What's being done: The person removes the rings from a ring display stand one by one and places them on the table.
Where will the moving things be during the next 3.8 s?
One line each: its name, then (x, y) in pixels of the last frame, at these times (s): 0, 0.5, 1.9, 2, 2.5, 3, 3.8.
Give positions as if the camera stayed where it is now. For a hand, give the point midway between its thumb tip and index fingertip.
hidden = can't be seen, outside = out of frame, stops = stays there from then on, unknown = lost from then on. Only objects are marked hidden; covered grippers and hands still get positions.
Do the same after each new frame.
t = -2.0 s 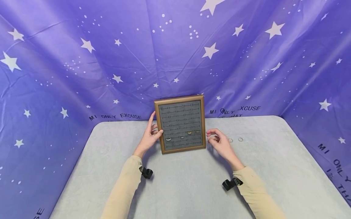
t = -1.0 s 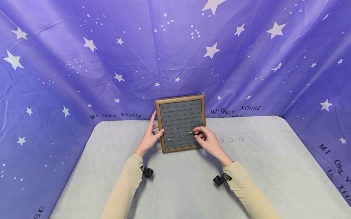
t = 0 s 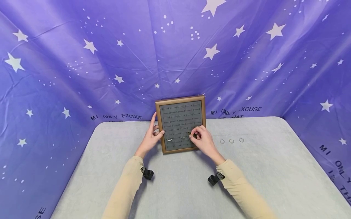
gold ring: (191, 134) (194, 137) (221, 145) (222, 145) (224, 148) stops
right hand: (194, 137) (198, 138) (224, 146) stops

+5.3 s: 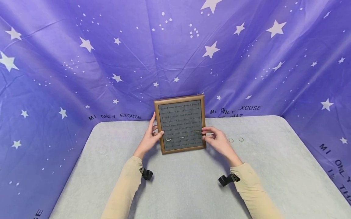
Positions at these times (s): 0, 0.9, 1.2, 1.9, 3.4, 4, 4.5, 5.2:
thin gold ring: (197, 131) (198, 132) (197, 133) (198, 133) (207, 139) (215, 140) (222, 142) (229, 143)
right hand: (205, 134) (200, 135) (200, 135) (201, 135) (209, 139) (217, 142) (225, 143) (232, 144)

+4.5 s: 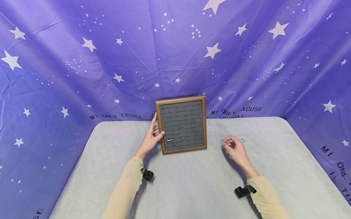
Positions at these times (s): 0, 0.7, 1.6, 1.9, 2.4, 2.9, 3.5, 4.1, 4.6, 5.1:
thin gold ring: (223, 143) (230, 144) (234, 144) stops
right hand: (226, 144) (233, 145) (239, 146) (240, 146) (238, 148) (238, 148) (239, 146) (228, 144) (215, 144) (199, 145)

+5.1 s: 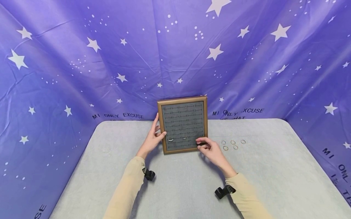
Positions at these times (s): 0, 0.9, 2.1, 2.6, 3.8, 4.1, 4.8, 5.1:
wide shiny ring: (171, 140) (171, 140) (171, 142) (172, 144) (187, 144) (195, 143) (210, 146) (217, 146)
right hand: (200, 145) (179, 144) (173, 146) (174, 147) (190, 147) (198, 146) (213, 149) (220, 149)

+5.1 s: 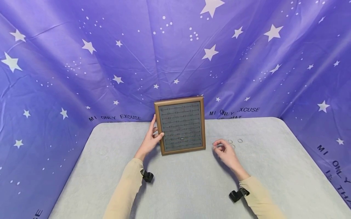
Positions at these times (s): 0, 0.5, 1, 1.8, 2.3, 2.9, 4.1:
wide shiny ring: (214, 145) (225, 145) (233, 145) (242, 146) stops
right hand: (217, 148) (229, 147) (237, 147) (247, 148) (247, 147) (246, 147) (216, 146)

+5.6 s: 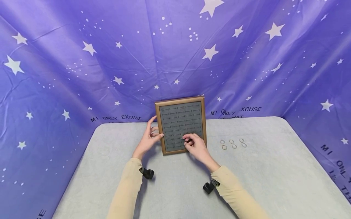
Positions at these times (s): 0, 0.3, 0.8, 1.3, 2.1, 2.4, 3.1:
small shiny ring: (183, 139) (183, 141) (184, 143) (191, 147) (205, 149) (209, 149) (222, 150)
right hand: (186, 142) (186, 143) (186, 145) (193, 148) (207, 151) (213, 151) (225, 152)

